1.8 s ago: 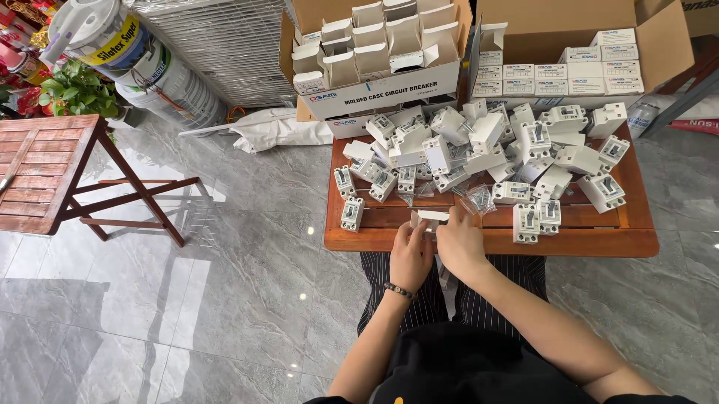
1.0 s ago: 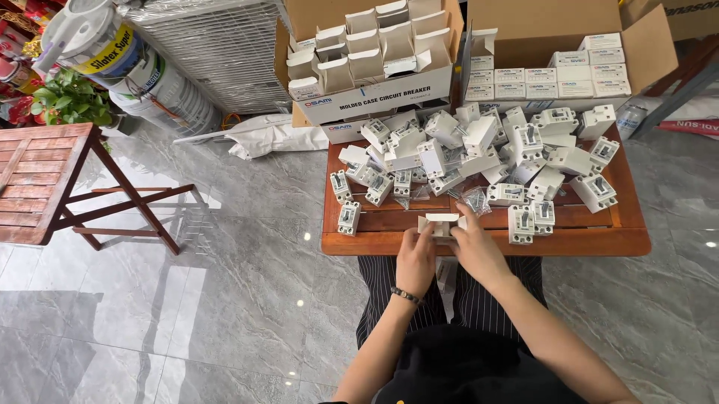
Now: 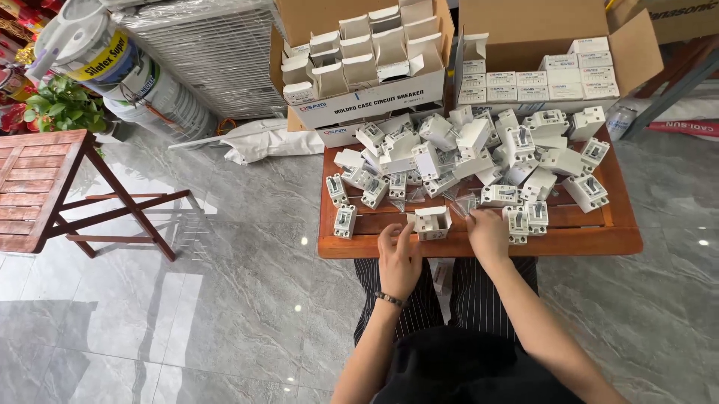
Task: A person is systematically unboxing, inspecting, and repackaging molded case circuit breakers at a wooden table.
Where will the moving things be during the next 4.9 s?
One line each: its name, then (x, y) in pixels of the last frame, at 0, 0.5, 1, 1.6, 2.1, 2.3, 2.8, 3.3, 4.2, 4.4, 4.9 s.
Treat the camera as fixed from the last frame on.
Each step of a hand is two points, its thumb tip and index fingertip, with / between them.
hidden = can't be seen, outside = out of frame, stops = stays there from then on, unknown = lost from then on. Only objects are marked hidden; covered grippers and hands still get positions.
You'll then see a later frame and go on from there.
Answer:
small clear bag of screws: (467, 206) (474, 215) (455, 238) (459, 252) (455, 234) (458, 234) (455, 245) (459, 247) (459, 250) (450, 239) (463, 260)
left hand: (414, 244)/(411, 224) (427, 246)/(435, 235) (454, 238)/(451, 234) (456, 244)/(459, 240) (448, 239)/(445, 240) (449, 238)/(452, 241) (453, 238)/(452, 239) (450, 243)/(441, 236) (459, 248)/(458, 245) (439, 239)/(437, 235) (461, 258)/(457, 257)
right hand: (467, 216)/(471, 214) (491, 226)/(483, 221) (458, 250)/(457, 246) (462, 239)/(465, 264) (463, 241)/(458, 238) (466, 237)/(463, 231) (452, 251)/(459, 224) (470, 240)/(477, 219) (463, 243)/(465, 229) (474, 240)/(472, 242) (463, 245)/(456, 238)

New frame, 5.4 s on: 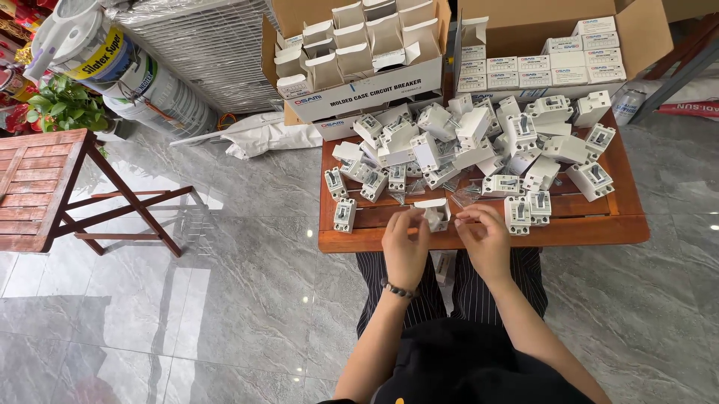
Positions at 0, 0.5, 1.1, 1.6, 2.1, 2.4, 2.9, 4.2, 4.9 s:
small white cardboard box: (433, 214) (430, 209) (431, 209) (431, 209) (434, 216) (436, 213) (437, 213) (464, 170) (528, 42)
left hand: (422, 222)/(422, 213) (438, 218)/(437, 219) (447, 232)/(447, 208) (423, 218)/(418, 209) (424, 216)/(432, 207) (434, 226)/(438, 208) (432, 223)/(437, 211) (435, 232)/(427, 210) (438, 227)/(438, 219)
right hand: (456, 219)/(458, 216) (446, 214)/(450, 208) (450, 216)/(452, 206) (441, 212)/(438, 209) (445, 217)/(438, 200) (438, 221)/(438, 210) (439, 218)/(437, 210) (472, 180)/(463, 156) (529, 54)/(530, 28)

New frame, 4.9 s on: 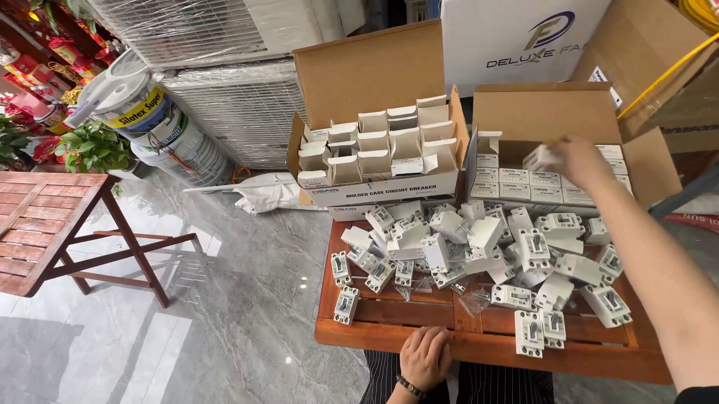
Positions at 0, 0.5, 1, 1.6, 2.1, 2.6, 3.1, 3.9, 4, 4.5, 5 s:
small white cardboard box: (488, 147) (488, 147) (494, 143) (539, 124) (480, 315) (431, 313) (439, 323) stops
white circuit breaker: (535, 247) (535, 247) (535, 247) (535, 247) (535, 247) (535, 247) (535, 247) (535, 247) (535, 247) (541, 246) (484, 327)
left hand: (447, 343)/(447, 333) (447, 344)/(450, 336) (448, 342)/(452, 336) (447, 348)/(450, 343) (461, 362)/(436, 321) (425, 330)/(413, 298) (425, 314)/(421, 299) (422, 337)/(421, 324) (421, 336)/(423, 326) (421, 335)/(425, 326) (429, 331)/(427, 324)
right hand: (543, 168)/(544, 144) (559, 167)/(554, 178) (488, 143)/(509, 154) (586, 113)/(580, 125) (509, 309)/(506, 310) (453, 350)/(454, 338) (471, 347)/(467, 339) (524, 286)/(537, 281) (532, 271)/(575, 259) (529, 259)/(558, 256) (484, 353)/(492, 334)

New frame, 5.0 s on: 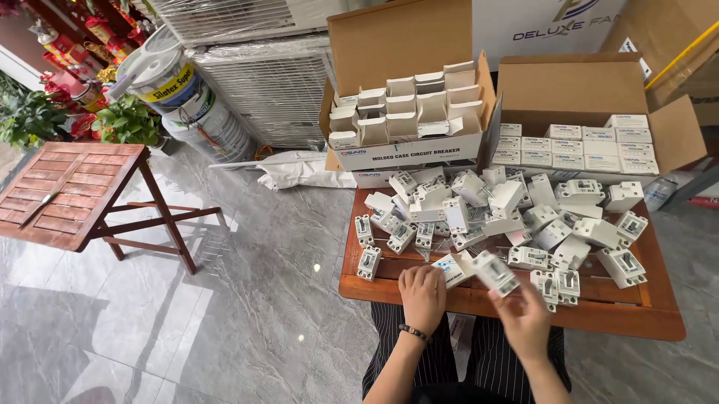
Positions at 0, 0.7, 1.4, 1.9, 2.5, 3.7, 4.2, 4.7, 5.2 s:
white circuit breaker: (494, 274) (475, 305) (469, 299) (469, 299) (479, 282) (478, 303) (481, 299) (475, 282) (467, 290)
left hand: (443, 277)/(441, 272) (474, 291)/(472, 288) (471, 291)/(470, 287) (478, 294)/(468, 288) (471, 298)/(465, 278) (492, 326)/(475, 288) (495, 325)/(476, 305) (457, 301)/(446, 276) (438, 291)/(436, 269)
right hand: (494, 295)/(501, 281) (468, 309)/(471, 290) (468, 310)/(468, 283) (467, 308)/(467, 275) (494, 280)/(487, 257) (487, 285)/(467, 271) (496, 282)/(474, 269) (499, 289)/(491, 262) (484, 309)/(488, 274)

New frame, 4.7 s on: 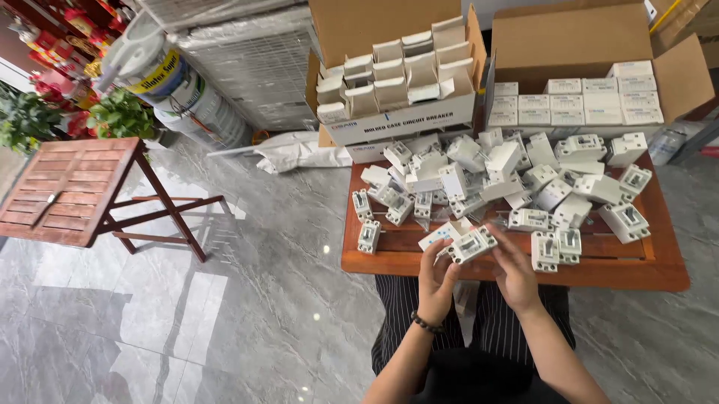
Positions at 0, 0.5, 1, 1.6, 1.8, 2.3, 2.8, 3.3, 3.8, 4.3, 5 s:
white circuit breaker: (472, 245) (465, 253) (475, 255) (471, 253) (474, 245) (464, 251) (470, 252) (481, 255) (484, 260) (472, 257) (465, 264)
left hand: (455, 264)/(443, 240) (436, 257)/(433, 235) (454, 262)/(447, 239) (442, 247)/(449, 245) (451, 255)/(449, 237) (471, 258)/(440, 239) (435, 247)/(444, 245) (467, 268)/(458, 244) (469, 267)/(460, 260) (451, 255)/(448, 263) (435, 251)/(440, 246)
right hand: (496, 249)/(488, 224) (482, 269)/(485, 236) (500, 249)/(492, 237) (487, 268)/(490, 236) (491, 264)/(496, 235) (472, 272)/(489, 253) (486, 267)/(493, 253) (512, 262)/(501, 266) (521, 244)/(499, 274) (499, 252)/(497, 280) (493, 256)/(489, 265)

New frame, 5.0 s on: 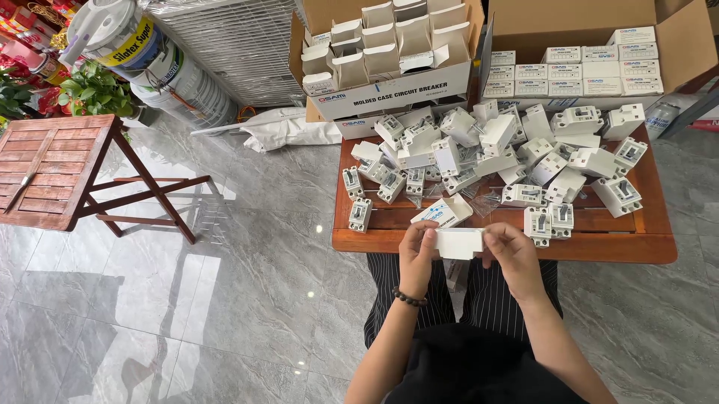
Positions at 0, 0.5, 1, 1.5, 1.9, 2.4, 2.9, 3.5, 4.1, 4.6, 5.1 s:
small white cardboard box: (443, 212) (443, 212) (443, 212) (443, 212) (455, 207) (466, 203) (447, 222) (454, 214) (448, 213) (445, 213) (437, 213)
white circuit breaker: (458, 242) (476, 233) (470, 233) (439, 219) (425, 218) (447, 216) (439, 201) (436, 207) (441, 211) hidden hidden
left hand: (428, 230)/(433, 225) (455, 245)/(450, 218) (447, 240)/(440, 213) (432, 237)/(423, 213) (414, 231)/(409, 210) (427, 220)/(436, 199) (429, 209)/(426, 191) (433, 216)/(438, 191) (438, 218)/(443, 204) (437, 219)/(436, 218) (432, 226)/(438, 219)
right hand: (487, 234)/(482, 243) (497, 232)/(491, 214) (501, 237)/(494, 216) (470, 218)/(473, 207) (451, 224)/(459, 217) (467, 229)/(466, 218) (449, 228)/(453, 227) (463, 218)/(460, 191) (460, 217)/(458, 214) (459, 216)/(456, 214) (481, 204)/(482, 192)

